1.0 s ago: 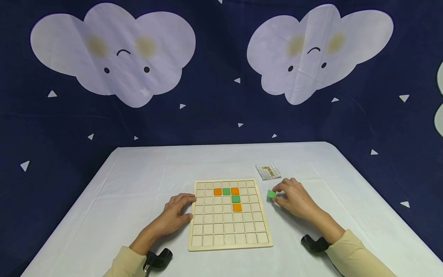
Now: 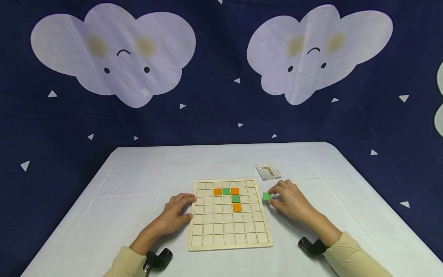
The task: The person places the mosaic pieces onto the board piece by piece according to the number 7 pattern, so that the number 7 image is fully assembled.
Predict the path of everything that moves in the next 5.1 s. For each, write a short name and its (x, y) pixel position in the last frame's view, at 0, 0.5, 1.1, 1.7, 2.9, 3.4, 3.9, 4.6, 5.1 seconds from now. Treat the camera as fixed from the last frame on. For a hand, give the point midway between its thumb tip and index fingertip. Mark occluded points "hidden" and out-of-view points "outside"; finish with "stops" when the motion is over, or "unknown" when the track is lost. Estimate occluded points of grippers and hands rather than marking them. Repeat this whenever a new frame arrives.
green square mosaic tile: (267, 197) (263, 199) (259, 200) (256, 202) (249, 206) (245, 209) (241, 213) (238, 216) (238, 216)
right hand: (270, 198) (266, 200) (262, 202) (260, 203) (252, 206) (247, 210) (242, 214) (240, 216) (240, 218)

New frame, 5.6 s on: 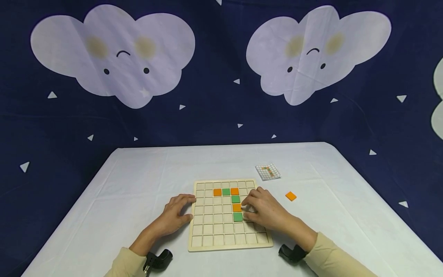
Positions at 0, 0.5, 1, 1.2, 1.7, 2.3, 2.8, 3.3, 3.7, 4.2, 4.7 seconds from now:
orange square mosaic tile: (291, 196) (291, 196) (291, 196) (291, 196) (291, 196) (290, 195) (291, 194) (281, 194) (271, 200) (257, 208) (246, 220)
right hand: (244, 212) (261, 200) (276, 196) (282, 196) (291, 196) (295, 197) (296, 196) (286, 195) (275, 200) (262, 209) (250, 221)

